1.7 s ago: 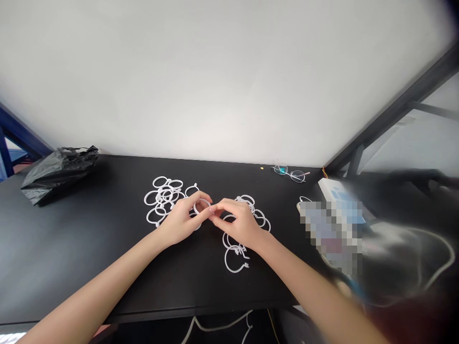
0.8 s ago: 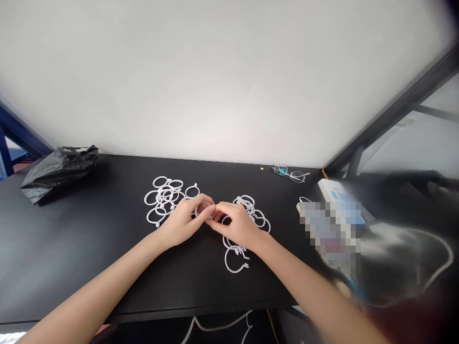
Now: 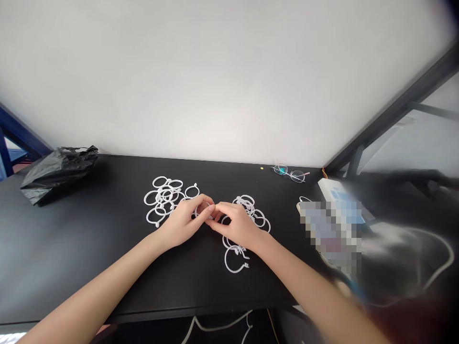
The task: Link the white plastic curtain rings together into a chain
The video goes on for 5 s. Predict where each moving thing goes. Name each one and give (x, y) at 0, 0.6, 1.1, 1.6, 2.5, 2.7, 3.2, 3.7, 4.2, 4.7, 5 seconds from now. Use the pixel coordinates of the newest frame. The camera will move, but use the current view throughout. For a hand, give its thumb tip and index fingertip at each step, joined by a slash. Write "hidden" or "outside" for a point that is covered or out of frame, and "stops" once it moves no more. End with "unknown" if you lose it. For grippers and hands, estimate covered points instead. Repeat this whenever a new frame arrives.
left hand: (213, 208)/(215, 211) (214, 209)/(216, 213) (213, 209)/(216, 214) (213, 210)/(216, 216) (213, 207)/(216, 211) (211, 204)/(213, 206) (209, 205)/(206, 213) (207, 202)/(206, 217) (212, 211)/(205, 211) stops
right hand: (208, 221)/(211, 222) (208, 222)/(211, 223) (208, 223)/(213, 225) (210, 221)/(214, 225) (209, 222)/(212, 220) (210, 217)/(210, 216) (208, 221)/(210, 219) (209, 220)/(217, 229) (210, 220)/(228, 230) (207, 226)/(223, 230) (209, 224)/(222, 229)

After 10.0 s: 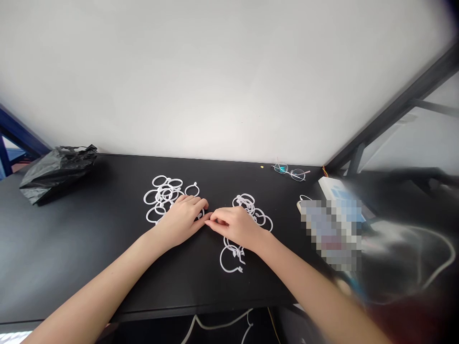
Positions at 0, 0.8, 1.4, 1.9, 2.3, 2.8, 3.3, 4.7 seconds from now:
white plastic curtain ring: hidden hidden hidden hidden (227, 216) (216, 200) (218, 199) (208, 204)
white plastic curtain ring: (230, 259) (230, 259) (230, 259) (230, 259) (225, 240) stops
left hand: (211, 212)/(206, 214) (211, 212)/(204, 214) (207, 208)/(205, 209) (200, 205)/(199, 204) (196, 195)/(196, 198) (212, 206)/(216, 194) (218, 215)/(220, 213) (212, 202)/(215, 206)
right hand: (209, 221)/(217, 229) (219, 209)/(222, 226) (215, 212)/(224, 216) (212, 228)/(221, 221) (219, 215)/(220, 218) (221, 205)/(216, 203) (219, 206)/(217, 201) (221, 203)/(229, 218)

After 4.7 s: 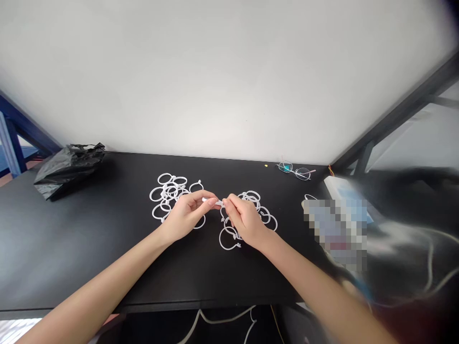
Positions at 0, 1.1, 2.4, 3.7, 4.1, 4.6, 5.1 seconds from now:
white plastic curtain ring: (212, 202) hidden (144, 225) (222, 214) (219, 210) (215, 213) (207, 210)
left hand: (217, 200)/(219, 203) (146, 283)/(127, 308) (140, 246)/(149, 242) (216, 211)/(221, 212) (215, 210)/(213, 209) (215, 210)/(218, 211) (210, 205)/(217, 203)
right hand: (225, 201)/(233, 216) (222, 204)/(227, 215) (231, 198)/(234, 208) (225, 202)/(224, 201) (225, 199)/(224, 203) (220, 209)/(218, 203) (218, 210)/(220, 211)

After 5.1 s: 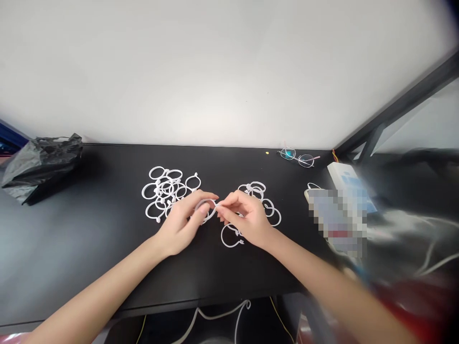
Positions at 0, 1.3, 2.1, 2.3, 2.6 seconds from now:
white plastic curtain ring: (231, 236) (228, 231) (206, 216) (202, 215) (200, 216)
left hand: (209, 205)/(217, 201) (202, 196)/(199, 187) (209, 201)/(199, 224) (209, 197)/(199, 218) (212, 212)/(212, 212)
right hand: (219, 211)/(221, 210) (227, 223)/(231, 227) (214, 220)/(212, 210) (215, 219)/(213, 209) (214, 220)/(214, 218)

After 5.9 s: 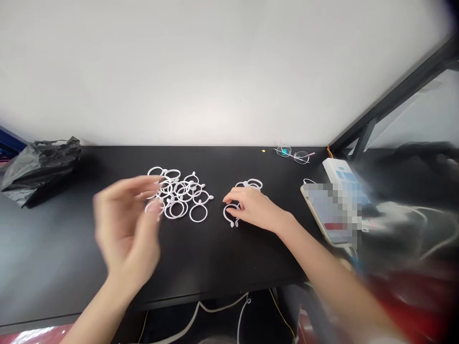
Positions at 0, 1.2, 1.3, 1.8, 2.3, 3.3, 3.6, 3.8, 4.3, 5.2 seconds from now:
white plastic curtain ring: (233, 210) (213, 206) (211, 205) (204, 205) (200, 214) hidden hidden hidden hidden hidden
white plastic curtain ring: hidden (234, 245) (234, 245) (234, 245) (234, 245) (234, 245) (230, 240) (223, 213) (209, 200) (199, 207)
right hand: (231, 208)/(226, 207) (219, 202)/(219, 203) (219, 201)/(219, 202) (218, 209)/(226, 220) (215, 218)/(222, 228) (229, 224)/(230, 214) (227, 233)/(233, 231) (222, 209)/(226, 212) (220, 199)/(221, 199) (211, 213)/(211, 207)

